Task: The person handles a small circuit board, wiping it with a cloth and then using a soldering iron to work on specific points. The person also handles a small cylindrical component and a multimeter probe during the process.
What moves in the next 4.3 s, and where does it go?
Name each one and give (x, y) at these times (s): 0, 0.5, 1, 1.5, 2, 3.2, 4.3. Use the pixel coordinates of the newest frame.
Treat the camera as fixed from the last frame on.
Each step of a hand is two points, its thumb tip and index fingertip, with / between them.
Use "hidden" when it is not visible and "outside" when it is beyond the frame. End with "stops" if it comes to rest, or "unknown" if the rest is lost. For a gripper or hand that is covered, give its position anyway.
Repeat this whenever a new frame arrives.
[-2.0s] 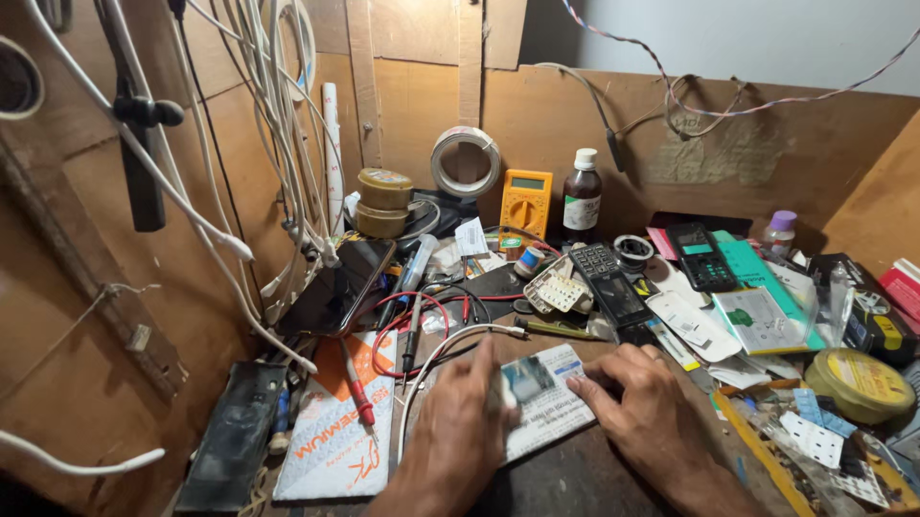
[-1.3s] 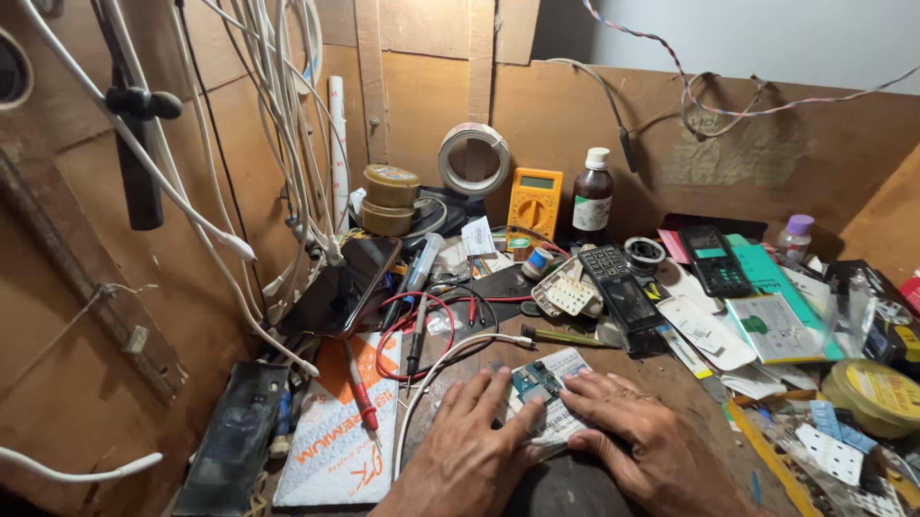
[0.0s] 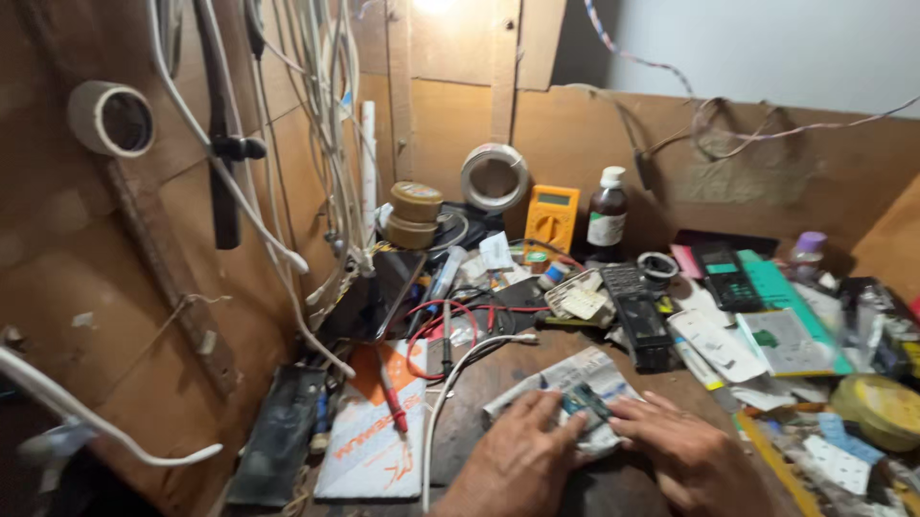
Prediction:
small phone circuit board: (578, 408) (554, 391) (543, 351) (506, 299) (487, 256) (558, 378) (542, 385)
folded newspaper: (566, 402) (562, 408) (573, 389) (564, 410) (639, 296) (579, 398) (564, 414)
left hand: (578, 462)/(581, 419) (537, 384)/(535, 365) (542, 377)/(524, 316) (501, 324)/(462, 273) (481, 280)/(445, 235) (548, 407)/(529, 323) (548, 367)/(546, 353)
right hand: (655, 452)/(621, 421) (600, 422)/(588, 403) (589, 431)/(576, 412) (649, 455)/(617, 445) (790, 327)/(768, 304) (642, 398)/(636, 375) (616, 376)/(623, 366)

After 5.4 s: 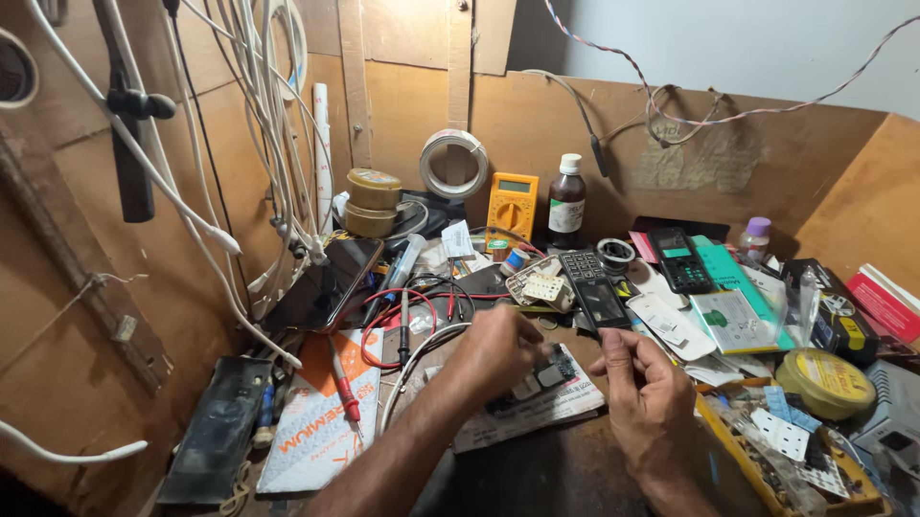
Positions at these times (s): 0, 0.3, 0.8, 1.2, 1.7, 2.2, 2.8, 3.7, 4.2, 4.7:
small phone circuit board: (532, 381) (534, 372) (525, 354) (529, 345) (525, 359) stops
folded newspaper: (525, 402) (542, 394) (535, 372) (538, 367) (522, 382) stops
small cylindrical jar: (513, 263) (513, 263) (513, 263) (513, 263) (513, 263) (513, 263) (519, 275) (528, 295) (536, 300) (540, 307)
small blue and yellow jar cap: (519, 256) (519, 256) (519, 256) (519, 256) (519, 256) (519, 256) (528, 271) (544, 297) (548, 300) (550, 308)
left hand: (553, 350)/(541, 342) (540, 443)/(520, 349) (544, 410)/(504, 361) (549, 373)/(527, 360) (514, 356)/(518, 330) (507, 264)/(509, 262) (523, 249)/(522, 243) (536, 291)/(543, 289) (536, 289)/(537, 311) (541, 291)/(545, 307)
right hand: (607, 337)/(600, 344) (607, 336)/(603, 339) (597, 339)/(597, 337) (593, 328)/(600, 359) (592, 319)/(602, 317) (577, 288)/(585, 284) (573, 283)/(581, 277) (539, 307)/(541, 302) (538, 313)/(546, 300) (541, 320)/(545, 291)

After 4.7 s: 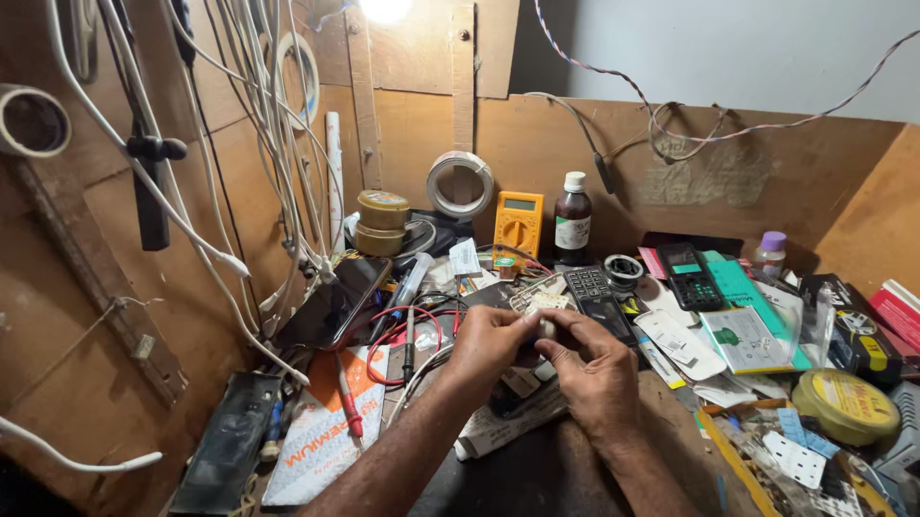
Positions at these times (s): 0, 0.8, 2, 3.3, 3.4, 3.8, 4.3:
small cylindrical jar: (539, 329) (536, 326) (537, 343) (506, 326) (519, 331) (496, 312) (395, 259)
small blue and yellow jar cap: (549, 329) (548, 323) (555, 343) hidden hidden (616, 385) (602, 398)
left hand: (540, 313)/(546, 328) (534, 321)/(540, 329) (530, 325)/(539, 336) (498, 306)/(512, 318) (510, 310)/(523, 321) (481, 300)/(500, 307) (378, 243)/(402, 250)
right hand: (539, 342)/(543, 312) (541, 341)/(551, 306) (548, 359)/(553, 324) (601, 350)/(616, 352) (596, 352)/(611, 355) (581, 350)/(594, 345) (293, 473)/(294, 441)

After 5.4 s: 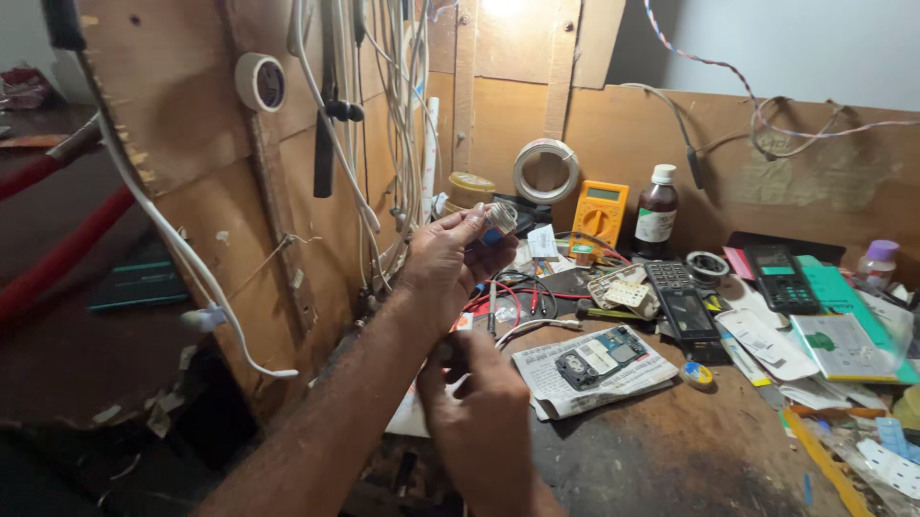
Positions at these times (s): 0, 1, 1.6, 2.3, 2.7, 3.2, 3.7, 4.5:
small cylindrical jar: (497, 221) (542, 288) (554, 295) (551, 301) (547, 299) (546, 287) (543, 279) (568, 281)
blue-handled screwdriver: hidden (656, 317) (617, 327) (601, 331) (610, 329) (658, 330) (667, 334) (665, 335)
left hand: (480, 206)/(496, 213) (528, 267)/(549, 273) (544, 277)/(559, 282) (545, 279)/(559, 289) (540, 280)/(552, 288) (547, 284)/(539, 283) (561, 282)/(548, 265) (574, 298)/(570, 281)
right hand: (431, 359)/(446, 349) (652, 315)/(660, 306) (624, 331)/(631, 310) (621, 350)/(614, 317) (630, 347)/(622, 314) (680, 328)/(673, 343) (691, 328)/(678, 350) (687, 326)/(678, 326)

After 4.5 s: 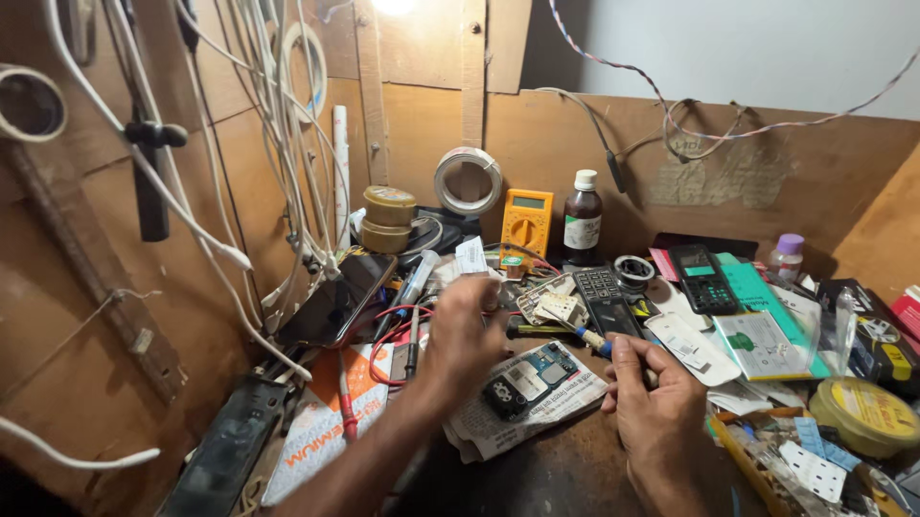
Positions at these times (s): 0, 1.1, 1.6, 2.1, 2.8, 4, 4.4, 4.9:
small phone circuit board: (529, 379) (511, 363) stops
blue-handled screwdriver: (601, 345) (599, 366) (598, 367) (596, 376) (595, 381) (599, 377) (598, 373) (589, 369)
left hand: (503, 317)/(499, 298) (523, 391)/(505, 363) stops
right hand: (616, 341)/(609, 339) (592, 365)/(594, 345) (591, 369)/(594, 350) (589, 379)/(590, 357) (589, 381)/(591, 362) (590, 372)/(600, 364) (591, 373)/(601, 366) (592, 354)/(608, 377)

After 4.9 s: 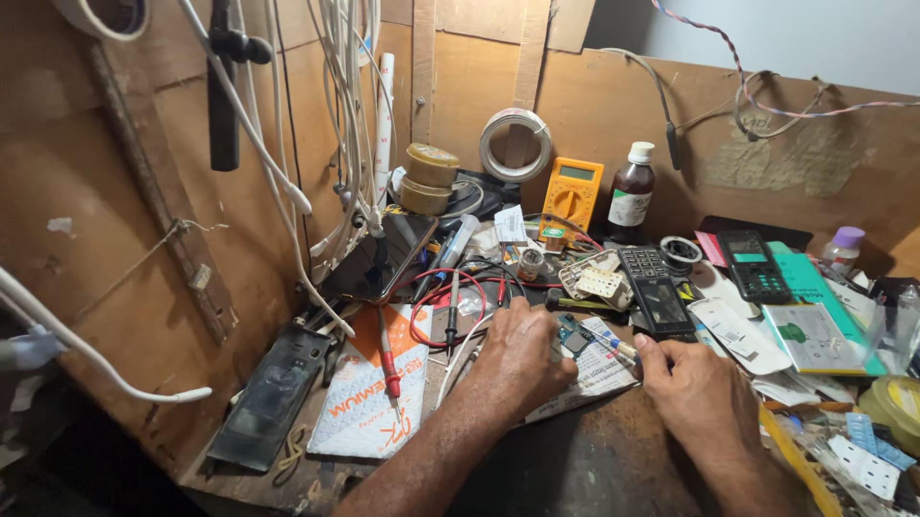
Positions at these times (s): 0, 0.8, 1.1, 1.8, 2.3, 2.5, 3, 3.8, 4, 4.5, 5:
small phone circuit board: (569, 339) (568, 339) (568, 339) (567, 341) (565, 340) (561, 340) (565, 343) (568, 355) stops
blue-handled screwdriver: (632, 353) (630, 358) (628, 357) (651, 347) (601, 302) (589, 302) (594, 303) (611, 315) stops
left hand: (563, 364)/(546, 337) (563, 365)/(543, 340) (563, 363)/(543, 340) (567, 370)/(547, 344) (572, 371)/(549, 319) (571, 371)/(547, 325) (572, 373)/(547, 324) (655, 378)/(635, 301) (834, 468)/(841, 344) outside/(916, 411) outside/(913, 436)
right hand: (640, 339)/(651, 363) (636, 345)/(647, 368) (631, 347)/(639, 365) (646, 343)/(660, 347) (585, 299)/(600, 297) (577, 298)/(592, 295) (577, 303)/(599, 292) (809, 356)/(833, 362) outside outside outside

